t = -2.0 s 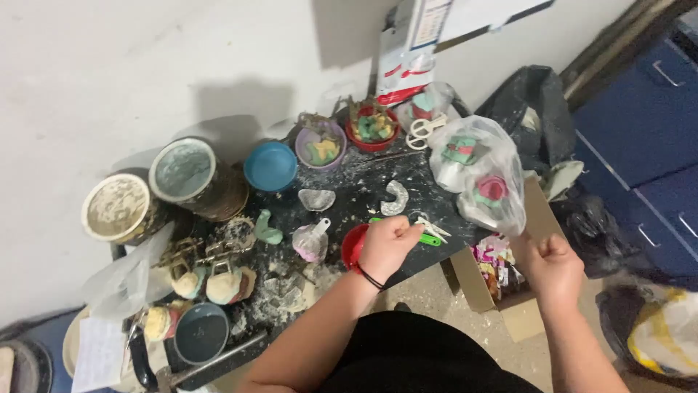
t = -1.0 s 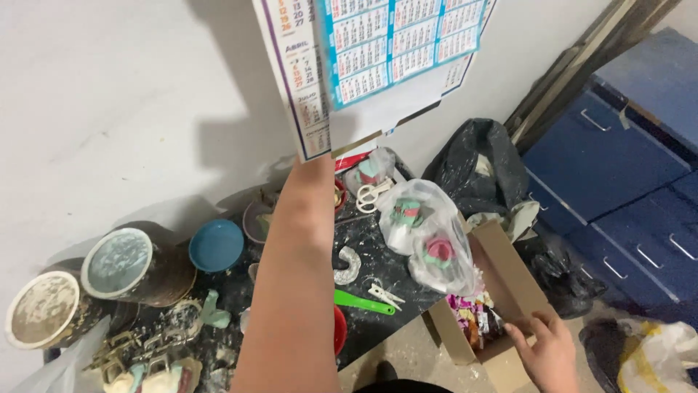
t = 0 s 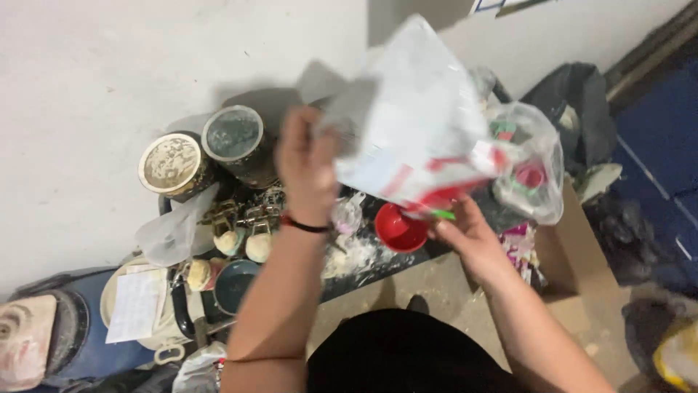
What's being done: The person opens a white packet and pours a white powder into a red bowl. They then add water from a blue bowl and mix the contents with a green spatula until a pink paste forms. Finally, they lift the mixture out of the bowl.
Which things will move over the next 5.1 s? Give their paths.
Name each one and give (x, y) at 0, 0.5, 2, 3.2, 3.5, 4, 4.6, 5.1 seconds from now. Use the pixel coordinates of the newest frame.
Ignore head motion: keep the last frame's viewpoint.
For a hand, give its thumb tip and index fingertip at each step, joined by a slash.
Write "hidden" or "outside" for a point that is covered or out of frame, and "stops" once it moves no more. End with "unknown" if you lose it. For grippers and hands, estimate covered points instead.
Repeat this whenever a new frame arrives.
crumpled white and red packet: (412, 126) (447, 200) (416, 190) (421, 189) (434, 193) (442, 194) (416, 198) (403, 195)
left hand: (335, 131)/(332, 118) (389, 213)/(388, 201) (381, 224)/(373, 207) (390, 222)/(376, 207) (386, 225)/(371, 213) (385, 254)/(360, 209) (359, 240)/(360, 227) (356, 228)/(359, 228)
right hand: (438, 225)/(444, 194) (501, 237)/(510, 218) (510, 161)/(513, 166) (497, 156)/(495, 155) (508, 157)/(503, 156) (517, 150)/(503, 147) (491, 148)/(473, 152) (458, 205)/(456, 140)

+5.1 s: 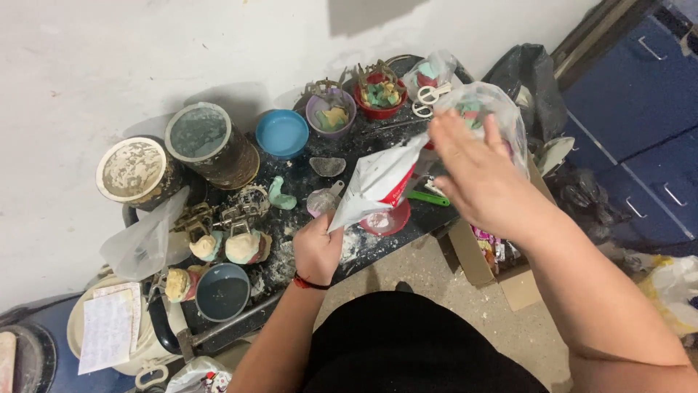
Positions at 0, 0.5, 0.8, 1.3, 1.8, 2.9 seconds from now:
crumpled white and red packet: (380, 182) (389, 187) (419, 192) (439, 196) (550, 205) (636, 217)
left hand: (338, 220)/(341, 219) (342, 217)/(343, 216) (349, 210)/(352, 195) (345, 214)/(336, 188) (361, 247)/(359, 225) (580, 268)/(577, 254)
right hand: (436, 183)/(429, 119) (461, 170)/(464, 109) (482, 181)/(466, 159) (517, 208)/(510, 191) (578, 274)/(582, 266) (605, 277)/(599, 279)

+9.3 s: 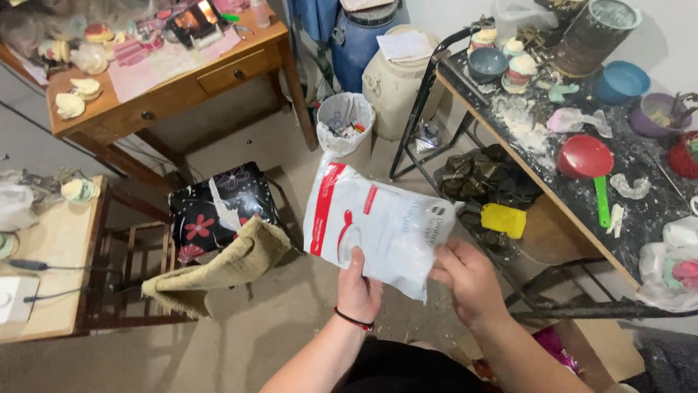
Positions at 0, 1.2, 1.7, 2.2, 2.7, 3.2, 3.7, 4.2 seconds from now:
full white and red Avagel packet: (380, 229) (420, 136) (441, 108) (452, 112) (464, 128) (461, 130) (536, 113) (570, 135)
red mixing bowl: (586, 157) (586, 157) (586, 157) (586, 157) (586, 157) (586, 157) (597, 156) (607, 153)
left hand: (354, 248)/(360, 224) (393, 103)/(396, 100) (433, 98)/(451, 83) (452, 106)/(439, 108) (459, 117)/(462, 124) (446, 113)/(447, 116) (511, 87)/(514, 102) (553, 103)/(552, 114)
right hand: (438, 247)/(426, 243) (438, 134)/(444, 147) (454, 118)/(456, 128) (468, 137)/(471, 138) (473, 135)/(484, 148) (556, 178)/(580, 171) (597, 172)/(595, 174) (591, 178)/(605, 170)

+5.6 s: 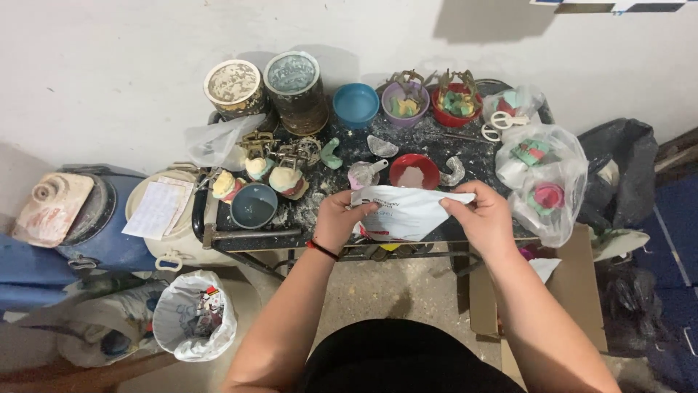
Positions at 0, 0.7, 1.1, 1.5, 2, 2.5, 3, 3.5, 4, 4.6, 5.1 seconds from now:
full white and red Avagel packet: (406, 212) (405, 210) (398, 204) (398, 206) (400, 220) (393, 223) hidden hidden hidden hidden (374, 226)
black-handled scissors: hidden hidden hidden hidden hidden hidden hidden hidden hidden (52, 316) (269, 329)
left hand: (372, 208)/(366, 199) (373, 197)/(369, 191) (374, 202)/(362, 182) (366, 193)/(368, 191) (370, 206)/(367, 198) (335, 230)/(334, 217) (164, 352)/(160, 390) outside outside (46, 377)/(61, 355) (250, 299)/(258, 311)
right hand: (445, 201)/(453, 196) (441, 200)/(451, 176) (441, 197)/(453, 160) (451, 185)/(449, 176) (444, 199)/(438, 189) (419, 229)/(420, 228) (224, 315)/(207, 330) outside outside (87, 315)/(103, 325) (274, 350)/(284, 333)

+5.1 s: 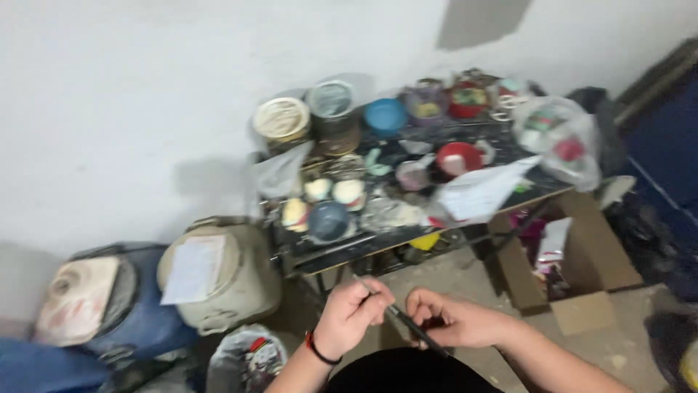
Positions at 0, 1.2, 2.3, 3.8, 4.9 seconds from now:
black-handled scissors: (406, 319) (498, 167) (462, 174) outside hidden
small white packet strip: hidden hidden (438, 174) outside outside
left hand: (385, 293)/(390, 305) (449, 182)/(443, 181) (434, 173)/(430, 172) outside outside
right hand: (414, 338)/(415, 322) (529, 166)/(508, 152) (488, 182)/(476, 161) (267, 371)/(280, 373) outside

